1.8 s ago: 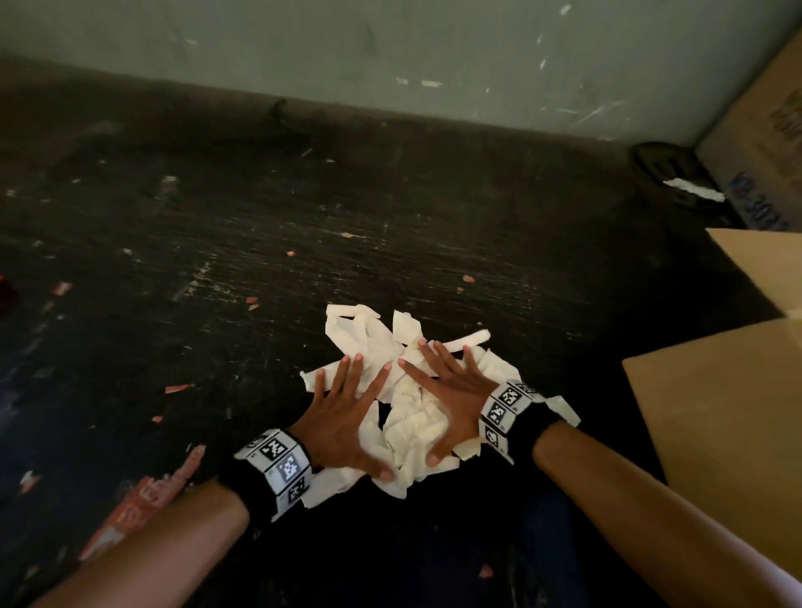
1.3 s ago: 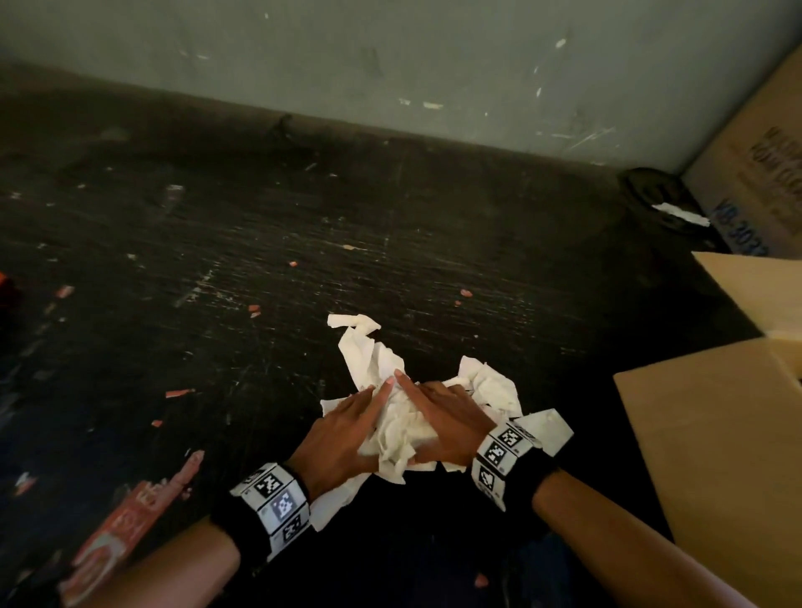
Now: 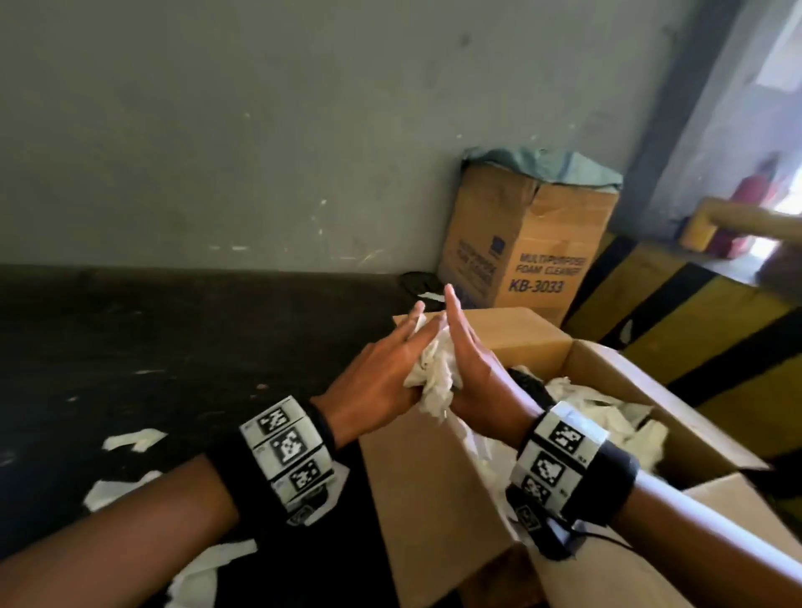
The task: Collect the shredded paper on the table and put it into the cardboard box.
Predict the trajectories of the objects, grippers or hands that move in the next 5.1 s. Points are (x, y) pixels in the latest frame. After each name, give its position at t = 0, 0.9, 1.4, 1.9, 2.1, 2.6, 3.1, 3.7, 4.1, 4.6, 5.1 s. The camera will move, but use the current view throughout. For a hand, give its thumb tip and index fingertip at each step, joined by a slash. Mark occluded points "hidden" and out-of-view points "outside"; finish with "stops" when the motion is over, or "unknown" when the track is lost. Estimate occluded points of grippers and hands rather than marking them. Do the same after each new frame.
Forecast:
bunch of white shredded paper: (144, 508) (144, 508) (144, 508) (129, 480) (134, 470) (126, 476) (133, 484) (119, 484) (106, 477) (121, 481) (111, 512)
left hand: (439, 382)/(446, 304) (318, 420)/(347, 354) (135, 526)/(134, 457) (194, 499)/(198, 444) (165, 447)/(154, 411) (185, 522)/(195, 460) (197, 572)/(209, 474) (182, 568)/(200, 474) (143, 572)/(195, 478) (165, 552)/(205, 470) (187, 531)/(212, 488)
right hand: (415, 388)/(453, 287) (394, 406)/(363, 350) outside/(251, 476) (206, 552)/(257, 454) (227, 504)/(271, 437) (237, 488)/(275, 447) (211, 584)/(234, 474) (187, 584)/(224, 481) (177, 562)/(221, 474) (188, 574)/(213, 485) (205, 553)/(201, 509)

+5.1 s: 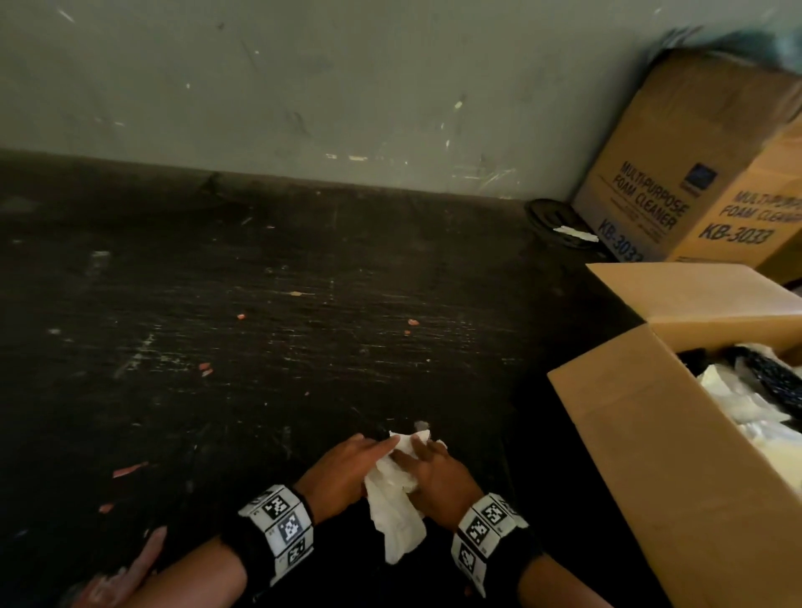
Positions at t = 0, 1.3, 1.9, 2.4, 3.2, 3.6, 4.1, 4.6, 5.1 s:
bunch of white shredded paper: (395, 486) (426, 465) outside outside (764, 441) hidden hidden hidden hidden
left hand: (386, 472)/(399, 432) (425, 464)/(438, 446) outside outside (764, 483)/(715, 399) outside/(763, 417) unknown
right hand: (403, 494)/(387, 448) (440, 459)/(437, 458) outside outside (785, 486)/(723, 396) outside unknown

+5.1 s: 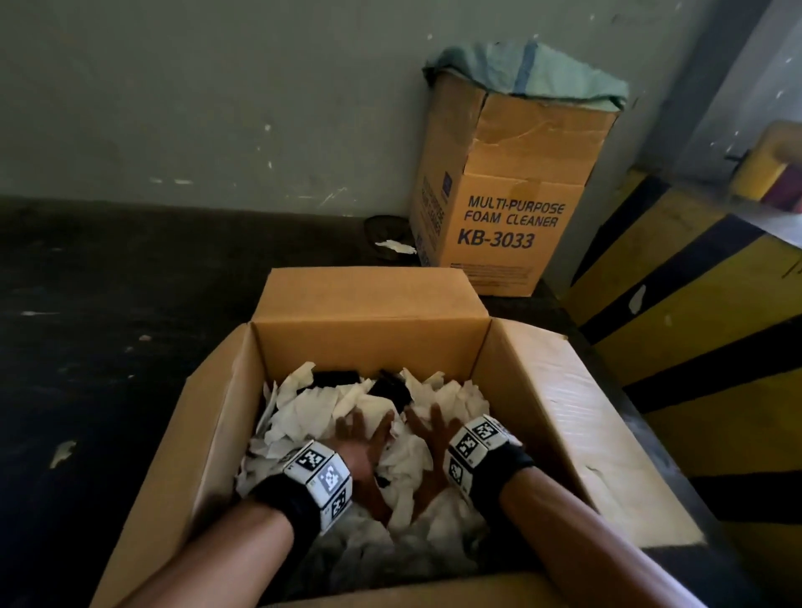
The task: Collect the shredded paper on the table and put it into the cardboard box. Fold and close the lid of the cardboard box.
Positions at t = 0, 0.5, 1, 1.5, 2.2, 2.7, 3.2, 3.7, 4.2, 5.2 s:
brown Glodway cardboard box: (382, 451) (382, 451) (384, 535) (378, 566) (399, 515) (387, 400) (384, 371) (402, 471) (395, 592) (400, 483)
left hand: (392, 513)/(392, 407) (409, 463)/(385, 387) outside/(239, 460) outside/(96, 561) outside/(273, 483) (299, 365)/(267, 299) (306, 325)/(256, 228) (260, 497)/(259, 361) outside (275, 485)/(288, 355)
right hand: (427, 462)/(409, 404) (425, 416)/(425, 373) (538, 560)/(552, 433) outside/(672, 494) outside/(505, 490) (449, 360)/(463, 286) (449, 311)/(488, 225) (515, 406)/(502, 409) outside (536, 463)/(511, 370)

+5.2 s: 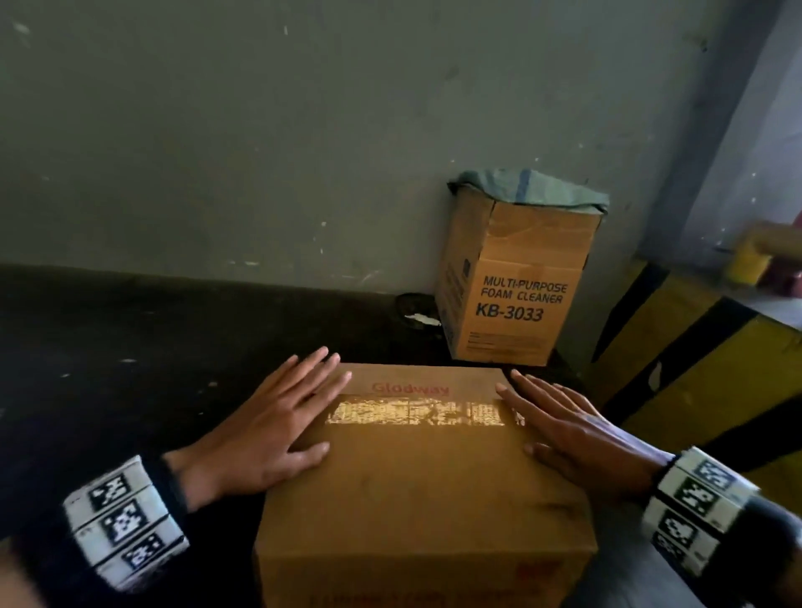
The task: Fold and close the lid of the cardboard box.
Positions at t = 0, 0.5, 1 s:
brown Glodway cardboard box: (424, 476) (416, 451) (410, 464)
left hand: (342, 446)/(355, 362) (336, 426)/(341, 397) (331, 432)/(334, 397)
right hand: (522, 451)/(503, 384) (501, 441)/(478, 406) (490, 441)/(477, 407)

